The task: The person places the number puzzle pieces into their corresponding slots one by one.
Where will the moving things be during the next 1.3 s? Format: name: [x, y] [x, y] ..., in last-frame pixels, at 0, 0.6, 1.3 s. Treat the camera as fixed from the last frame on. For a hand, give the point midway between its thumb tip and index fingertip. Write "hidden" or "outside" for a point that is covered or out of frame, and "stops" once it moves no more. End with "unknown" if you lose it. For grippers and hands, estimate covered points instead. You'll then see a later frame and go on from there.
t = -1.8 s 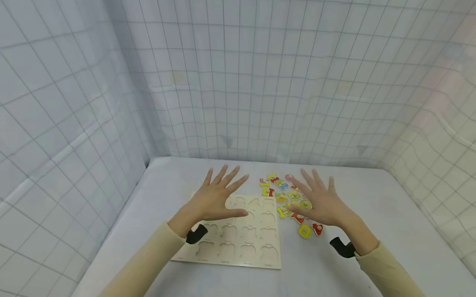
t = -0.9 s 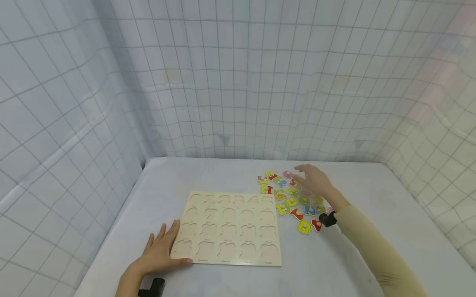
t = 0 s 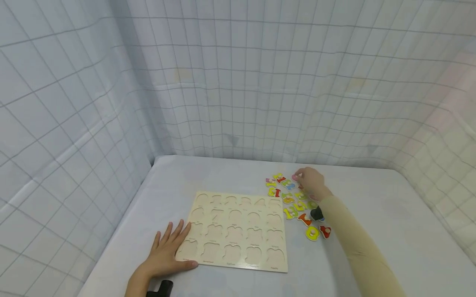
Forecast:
pink number 0 piece: [296, 177] [293, 172] [230, 185]
right hand: [287, 177] [283, 172] [224, 185]

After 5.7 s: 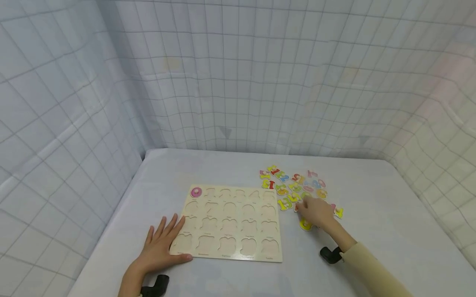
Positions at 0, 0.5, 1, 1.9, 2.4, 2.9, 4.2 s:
orange number 1 piece: [297, 210] [276, 196] [229, 190] [208, 194] stops
right hand: [293, 208] [270, 196] [225, 190] [202, 191] [202, 192] [203, 193] [278, 176]

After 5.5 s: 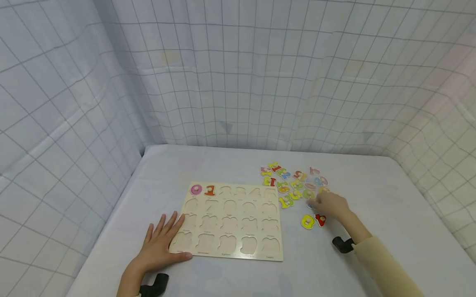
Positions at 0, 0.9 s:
blue number 2 piece: [312, 204] [269, 188]
right hand: [306, 207] [266, 190]

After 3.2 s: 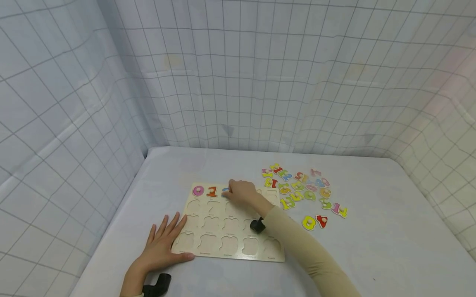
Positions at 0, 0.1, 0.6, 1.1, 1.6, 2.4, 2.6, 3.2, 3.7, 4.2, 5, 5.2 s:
green number 3 piece: [326, 204] [326, 204] [326, 204] [326, 204] [326, 204] [324, 204] [323, 204] [282, 196] [244, 195] [239, 194] stops
right hand: [220, 193] [221, 194] [248, 184] [298, 186] [313, 197] [315, 203] [313, 202] [274, 194] [238, 194] [232, 193] stops

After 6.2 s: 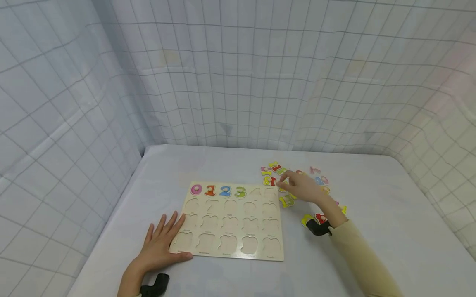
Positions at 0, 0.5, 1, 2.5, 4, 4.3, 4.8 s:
red number 4 piece: [321, 218] [321, 218] [321, 218] [320, 218] [253, 193] stops
right hand: [271, 185] [291, 179] [302, 172] [314, 221] [247, 193] stops

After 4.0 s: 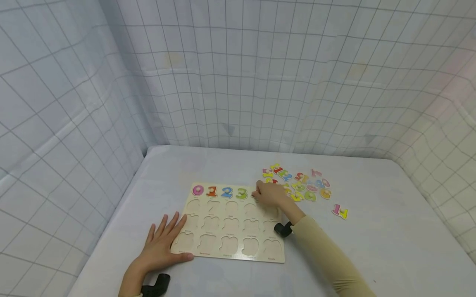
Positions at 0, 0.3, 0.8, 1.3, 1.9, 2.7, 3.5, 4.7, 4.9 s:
yellow number 5 piece: [297, 196] [297, 196] [297, 196] [297, 196] [297, 196] [297, 196] [296, 197] [270, 196] [269, 196]
right hand: [248, 194] [248, 195] [249, 195] [251, 200] [263, 204] [297, 198] [289, 196] [263, 195] [262, 196]

